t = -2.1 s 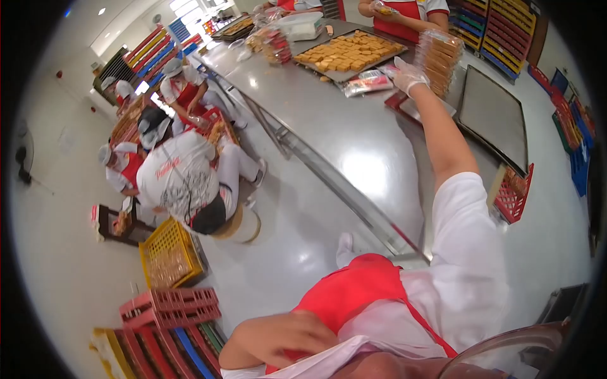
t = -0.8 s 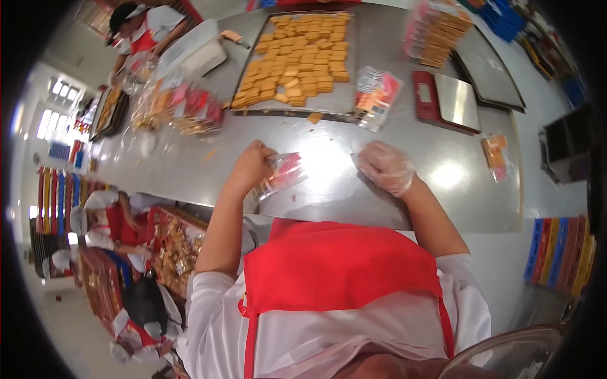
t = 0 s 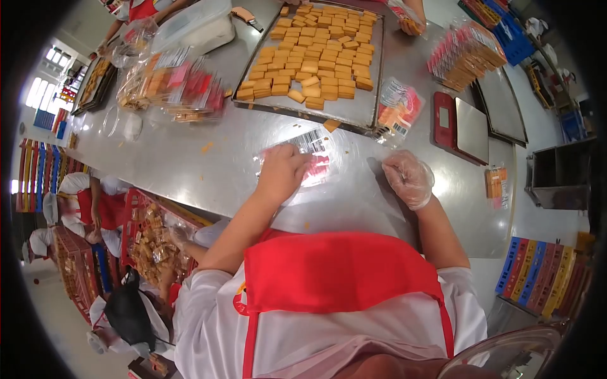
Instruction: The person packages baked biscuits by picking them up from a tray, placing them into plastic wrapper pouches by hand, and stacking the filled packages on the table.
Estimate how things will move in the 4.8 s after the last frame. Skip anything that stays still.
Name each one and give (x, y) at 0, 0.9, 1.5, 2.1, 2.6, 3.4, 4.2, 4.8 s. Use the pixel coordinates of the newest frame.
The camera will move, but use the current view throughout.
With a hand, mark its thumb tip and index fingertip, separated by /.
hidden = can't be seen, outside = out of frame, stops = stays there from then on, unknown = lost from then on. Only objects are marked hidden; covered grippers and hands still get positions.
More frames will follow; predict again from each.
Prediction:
small stack of golden biscuits: hidden (353, 94) (358, 81) (369, 79) (371, 76) (318, 181) (319, 185) (322, 184)
left hand: (305, 168)/(309, 161) (296, 160)/(295, 158) (297, 161)/(296, 160) (298, 162)/(297, 161) (298, 162)/(295, 160) (369, 101)/(368, 97) (361, 102)/(360, 99) (363, 98)/(362, 94)
right hand: (389, 168)/(390, 163) (356, 101)/(355, 95) (362, 91)/(361, 79) (372, 87)/(371, 70) (372, 83)/(378, 67) (331, 188)/(317, 178) stops

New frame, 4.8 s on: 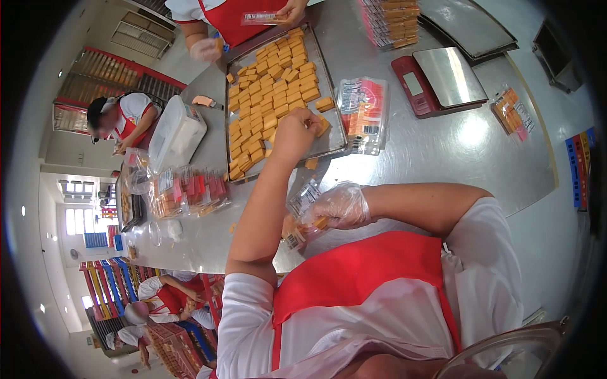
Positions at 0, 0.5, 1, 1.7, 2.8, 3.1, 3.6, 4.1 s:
clear printed plastic pouch: (302, 212) (311, 209) (308, 213) (302, 216) (306, 216) (298, 221) (296, 209) (282, 198)
small stack of golden biscuits: (320, 223) (314, 156) (309, 129) (309, 117) (290, 197) (292, 214) (274, 210) (257, 206)
left hand: (317, 127)/(314, 123) (307, 196)/(302, 187) (312, 225)/(308, 218) (310, 221)/(310, 216) (291, 212)/(290, 211) (282, 214)/(283, 213) (269, 204)/(272, 208) (238, 207)/(224, 205)
right hand: (332, 224)/(315, 220) (321, 170)/(302, 156) (317, 128)/(309, 119) (314, 127)/(308, 104) (299, 207)/(283, 181) (304, 227)/(291, 225) (285, 230)/(280, 228) (261, 214)/(262, 206)

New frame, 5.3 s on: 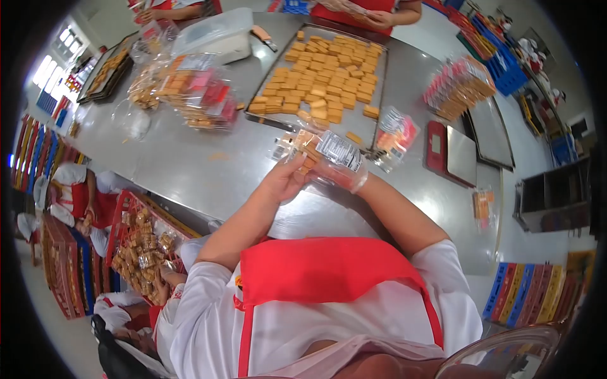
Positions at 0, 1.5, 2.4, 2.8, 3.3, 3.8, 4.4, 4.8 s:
clear printed plastic pouch: (327, 156) (291, 135) (298, 137) (298, 137) (301, 134) (294, 132) (307, 152) (322, 154)
small stack of golden biscuits: (306, 147) (286, 156) (290, 158) (290, 158) (295, 156) (289, 154) hidden hidden
small stack of golden biscuits: hidden (344, 105) (369, 108) (355, 103) (350, 116) (354, 115) (346, 126) (337, 137)
left hand: (299, 153)/(316, 145) (274, 139)/(292, 131) (280, 141)/(295, 136) (282, 140)/(298, 134) (282, 141)/(297, 135) (272, 139)/(289, 135) (288, 148)/(291, 141) (303, 156)/(305, 151)
right hand: (308, 169)/(297, 142) (349, 116)/(345, 108) (371, 113)/(370, 100) (351, 109)/(362, 96) (345, 127)/(351, 106) (354, 123)/(361, 105) (340, 138)/(352, 117) (343, 157)/(347, 134)

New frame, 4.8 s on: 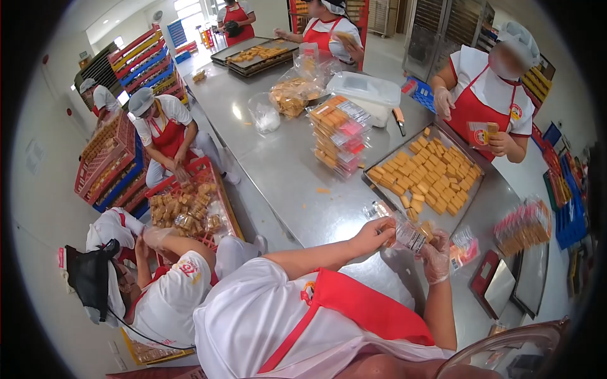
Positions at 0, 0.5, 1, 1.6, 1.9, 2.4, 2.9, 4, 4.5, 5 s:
clear printed plastic pouch: (409, 237) (407, 250) (409, 249) (409, 253) (409, 245) (407, 249) (406, 260) (405, 251) (406, 251) (400, 246)
small stack of golden biscuits: (426, 230) (411, 247) (406, 253) hidden hidden hidden hidden hidden hidden hidden
left hand: (394, 231)/(397, 228) (397, 241)/(403, 236) (397, 238)/(402, 238) (399, 243)/(405, 244) (396, 238)/(404, 235) (396, 246)/(403, 238) (396, 256)/(402, 242) (391, 257)/(396, 241) (391, 256)/(396, 245) (390, 250)/(395, 234)
right hand: (423, 247)/(433, 232) (413, 259)/(414, 239) (421, 257)/(416, 242) (421, 262)/(418, 249) (428, 247)/(424, 231) (431, 254)/(419, 243) (417, 262)/(411, 252) (426, 251)/(406, 239) (415, 249)/(408, 245) (406, 257)/(401, 242)

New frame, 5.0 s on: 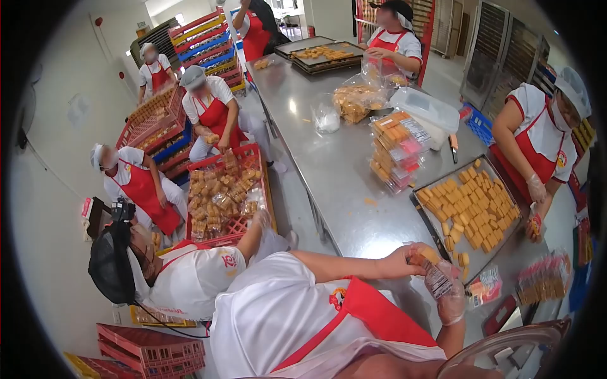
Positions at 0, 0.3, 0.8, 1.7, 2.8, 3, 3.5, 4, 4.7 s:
clear printed plastic pouch: (434, 271) (435, 270) (418, 286) (389, 280) (396, 271) (400, 272) (397, 271) (400, 265) (404, 271)
left hand: (423, 274)/(432, 259) (425, 273)/(434, 254) (406, 286)/(419, 258) (372, 274)/(386, 264) (384, 267)/(393, 250) (389, 257)/(396, 247) (388, 258)/(393, 246) (387, 256)/(393, 241) (384, 266)/(394, 251)
right hand: (437, 283)/(437, 267) (452, 277)/(439, 265) (412, 306)/(413, 285) (402, 294)/(392, 273) (414, 277)/(406, 265) (467, 288)/(462, 282) (462, 256)/(467, 257) (468, 255)/(470, 259) (428, 287)/(429, 272)

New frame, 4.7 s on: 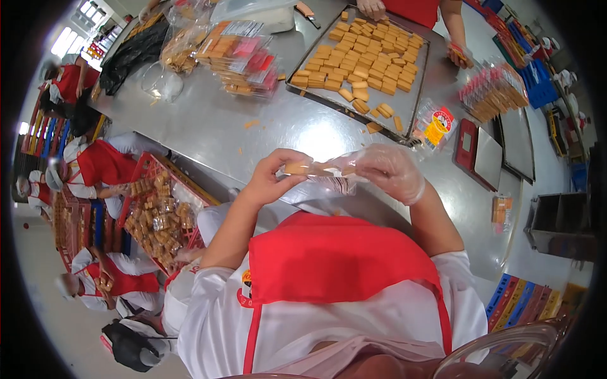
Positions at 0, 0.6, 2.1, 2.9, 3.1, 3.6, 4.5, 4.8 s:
clear printed plastic pouch: (321, 172) (329, 192) (326, 178) (294, 164) stops
left hand: (301, 179)/(298, 159) (308, 184)/(305, 155) (305, 176)/(299, 151) (273, 157)/(273, 142) stops
right hand: (357, 175)/(346, 160) (332, 207)/(318, 186) (335, 185)/(324, 178) (381, 112)/(388, 109) (382, 112)/(392, 110) (403, 103)/(407, 102) (369, 88)/(366, 86) (366, 93)/(362, 90)

